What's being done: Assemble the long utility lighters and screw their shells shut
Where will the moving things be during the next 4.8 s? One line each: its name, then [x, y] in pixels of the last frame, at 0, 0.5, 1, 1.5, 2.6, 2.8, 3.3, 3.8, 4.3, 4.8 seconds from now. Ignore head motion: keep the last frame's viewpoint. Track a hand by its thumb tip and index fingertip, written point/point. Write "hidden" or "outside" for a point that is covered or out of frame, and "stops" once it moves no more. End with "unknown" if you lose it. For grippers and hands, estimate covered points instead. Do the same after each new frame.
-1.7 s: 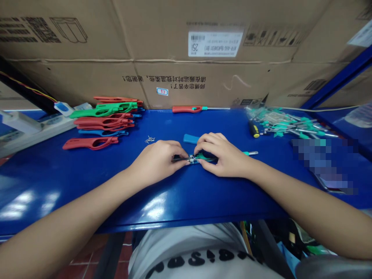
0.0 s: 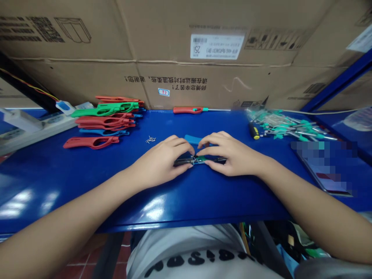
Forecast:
blue long utility lighter: [198, 161] [200, 160] [202, 158] [198, 159] [198, 160] [198, 159] [198, 153] [199, 147] [195, 153] [199, 148]
blue lighter shell half: [194, 139] [194, 139] [200, 141] [194, 148] [195, 157] [195, 157] hidden hidden hidden hidden
left hand: [191, 164]/[195, 157] [190, 165]/[202, 163] [192, 164]/[202, 157] [185, 156]/[191, 148] [188, 164]/[194, 156] [187, 164]/[193, 156] [191, 158]/[191, 153] [191, 152]/[191, 142] [195, 160]/[188, 158] [191, 157]/[185, 151]
right hand: [208, 162]/[198, 159] [211, 161]/[207, 161] [212, 148]/[213, 145] [205, 151]/[206, 152] [205, 164]/[201, 153] [205, 164]/[201, 152] [203, 155]/[200, 153] [208, 146]/[211, 146] [205, 155]/[195, 152] [212, 150]/[205, 148]

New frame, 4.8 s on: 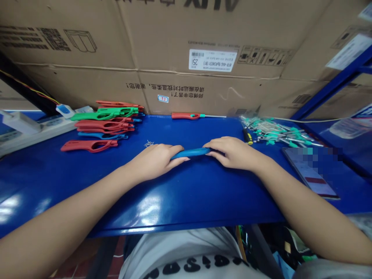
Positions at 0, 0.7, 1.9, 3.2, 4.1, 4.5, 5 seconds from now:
blue long utility lighter: [195, 153] [194, 149] [192, 158] [201, 156] [203, 157] [193, 159] [194, 159]
black and yellow screwdriver: [247, 136] [247, 136] [247, 136] hidden [250, 111] [168, 131] [170, 135]
left hand: [188, 160]/[182, 155] [180, 155]/[173, 158] [187, 166]/[171, 172] [175, 162]/[184, 156] [178, 164]/[188, 155] [173, 167]/[188, 156] [177, 167]/[189, 157]
right hand: [208, 154]/[202, 152] [218, 148]/[214, 139] [205, 158]/[203, 158] [232, 139]/[220, 138] [241, 111]/[240, 110] [177, 132]/[177, 128] [177, 133]/[177, 130]

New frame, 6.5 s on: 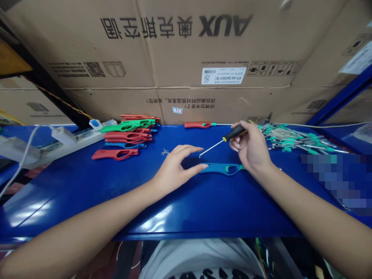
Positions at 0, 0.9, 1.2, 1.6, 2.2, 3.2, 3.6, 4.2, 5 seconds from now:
blue long utility lighter: [224, 168] [224, 168] [224, 168] [224, 168] [224, 168] [217, 170] stops
black and yellow screwdriver: [231, 136] [231, 136] [233, 137] [232, 138] [225, 148] [225, 141] [223, 144] [214, 142] [211, 146]
small metal screw: [200, 157] [201, 158] [202, 159] [203, 162] [211, 181] [206, 169] [206, 171] [206, 171] hidden
left hand: [206, 167]/[204, 151] [203, 160]/[203, 161] [204, 161]/[203, 162] [206, 164]/[204, 166] [211, 185]/[211, 186] [206, 178]/[210, 168] [207, 181]/[210, 169] [208, 181]/[208, 174] [209, 181]/[209, 175]
right hand: [240, 121]/[234, 128] [242, 118]/[236, 129] [243, 119]/[238, 129] [242, 121]/[234, 126] [214, 151]/[214, 134] [218, 148]/[228, 119] [214, 152]/[223, 123] [210, 154]/[211, 123] [205, 158]/[206, 127]

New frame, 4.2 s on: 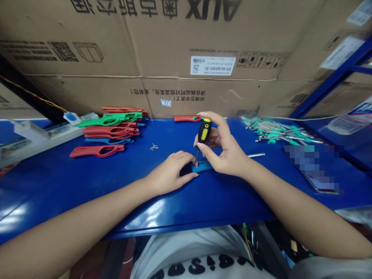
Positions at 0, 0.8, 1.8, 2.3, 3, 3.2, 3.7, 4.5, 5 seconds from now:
blue long utility lighter: [205, 166] [207, 166] [214, 165] stops
black and yellow screwdriver: [203, 135] [200, 139] [212, 140] [205, 137] [206, 137] [211, 142] [205, 141] [207, 140] [208, 139]
right hand: [199, 147]/[200, 114] [194, 151]/[194, 119] [203, 138]/[200, 122] [214, 130]/[196, 113] [212, 132]/[197, 117] [205, 141]/[200, 126] [213, 133]/[197, 125] [207, 138]/[196, 124] [203, 140]/[197, 120]

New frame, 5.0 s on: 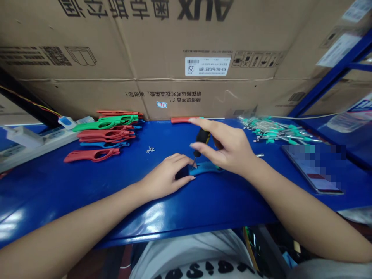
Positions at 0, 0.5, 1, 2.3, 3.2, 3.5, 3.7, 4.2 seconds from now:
right hand: [196, 144]/[189, 123] [201, 135]/[189, 123] [198, 141]/[191, 128] [195, 144]/[190, 129] [206, 133]/[187, 122] [205, 137]/[188, 126] [198, 140]/[188, 132] [201, 141]/[187, 135]

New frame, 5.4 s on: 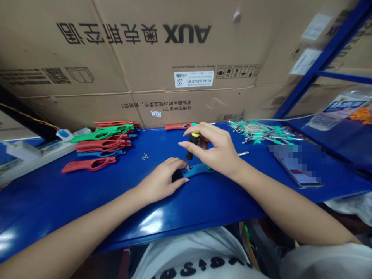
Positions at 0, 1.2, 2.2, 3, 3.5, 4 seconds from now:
blue long utility lighter: [201, 169] [186, 130] [181, 131] stops
black and yellow screwdriver: [192, 146] hidden hidden hidden [228, 135] [228, 135]
red lighter shell: hidden hidden hidden [109, 139] [177, 178] [186, 168]
left hand: [188, 179]/[188, 172] [175, 134]/[176, 131] [135, 140]/[132, 142] [114, 139]/[108, 141] [188, 183]/[185, 185] [185, 176]/[185, 159]
right hand: [181, 145]/[185, 137] [232, 137]/[227, 133] [222, 133]/[215, 130] [217, 134]/[213, 133] [200, 156]/[196, 155] [203, 175]/[202, 175]

